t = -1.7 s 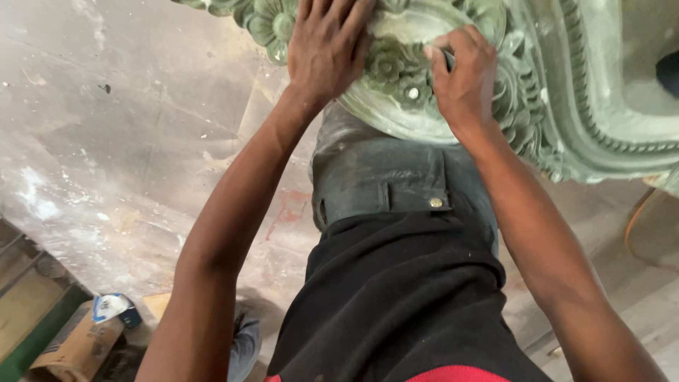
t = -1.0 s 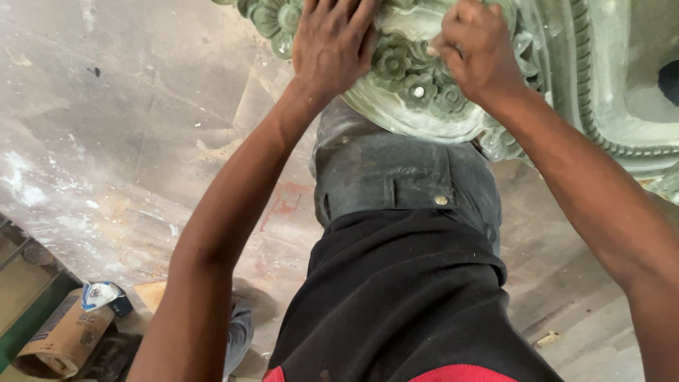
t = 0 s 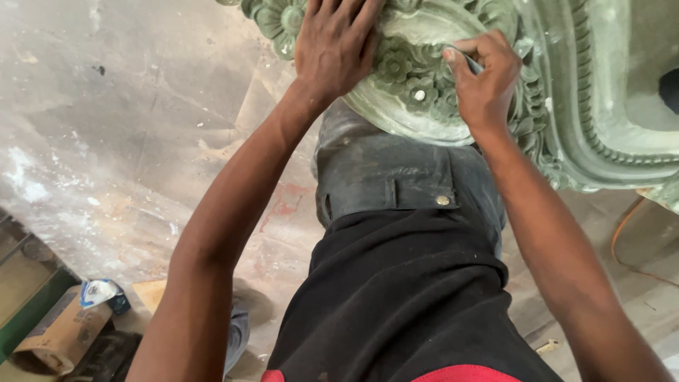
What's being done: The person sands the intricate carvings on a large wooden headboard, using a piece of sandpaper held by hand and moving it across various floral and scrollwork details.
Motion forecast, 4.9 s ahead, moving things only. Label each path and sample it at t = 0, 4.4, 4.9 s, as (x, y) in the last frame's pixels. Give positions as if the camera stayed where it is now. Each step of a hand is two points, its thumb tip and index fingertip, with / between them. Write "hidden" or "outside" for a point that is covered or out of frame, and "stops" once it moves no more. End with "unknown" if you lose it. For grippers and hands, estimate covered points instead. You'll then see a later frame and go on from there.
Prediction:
folded dark gray sandpaper: (470, 62) (484, 65) (477, 64)
right hand: (445, 49)/(457, 48) (466, 58)/(471, 58) (465, 49)/(466, 55)

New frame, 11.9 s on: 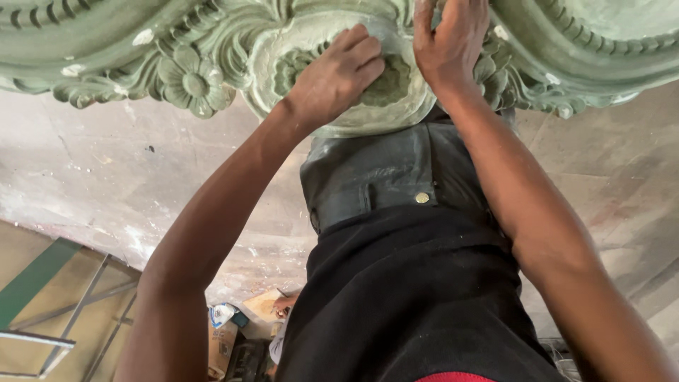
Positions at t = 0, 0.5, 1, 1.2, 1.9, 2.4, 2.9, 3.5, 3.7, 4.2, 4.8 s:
folded dark gray sandpaper: hidden hidden (268, 45) (333, 82) (356, 62) (371, 49) (385, 55) (369, 70) (367, 65) (370, 67) (398, 34)
left hand: (372, 77)/(378, 64) (379, 70)/(386, 59) (294, 42)/(286, 30) (319, 67)/(318, 59) (304, 90)/(297, 57) (306, 95)/(302, 63) (304, 97)/(302, 65) (303, 96)/(301, 67) stops

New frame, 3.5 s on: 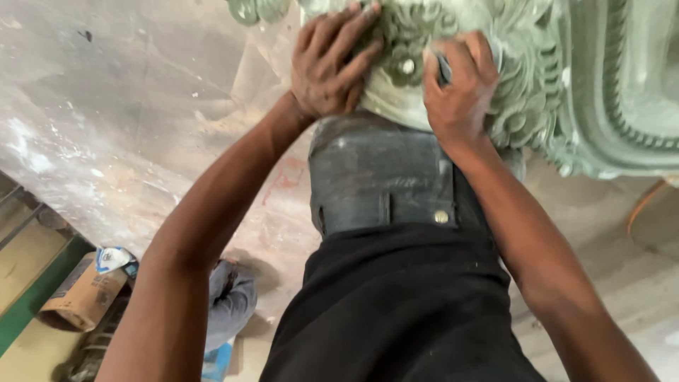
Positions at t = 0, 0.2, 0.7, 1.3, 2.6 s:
folded dark gray sandpaper: (442, 67) (445, 62) (449, 65) (495, 46) (457, 78)
left hand: (360, 61)/(378, 29) (360, 67)/(375, 31) (357, 63)/(375, 30) (357, 61)/(377, 34) (444, 53)/(456, 35)
right hand: (423, 52)/(434, 50) (430, 46)/(438, 41) (445, 55)/(445, 47) (466, 39)/(474, 33) (478, 66)/(465, 61)

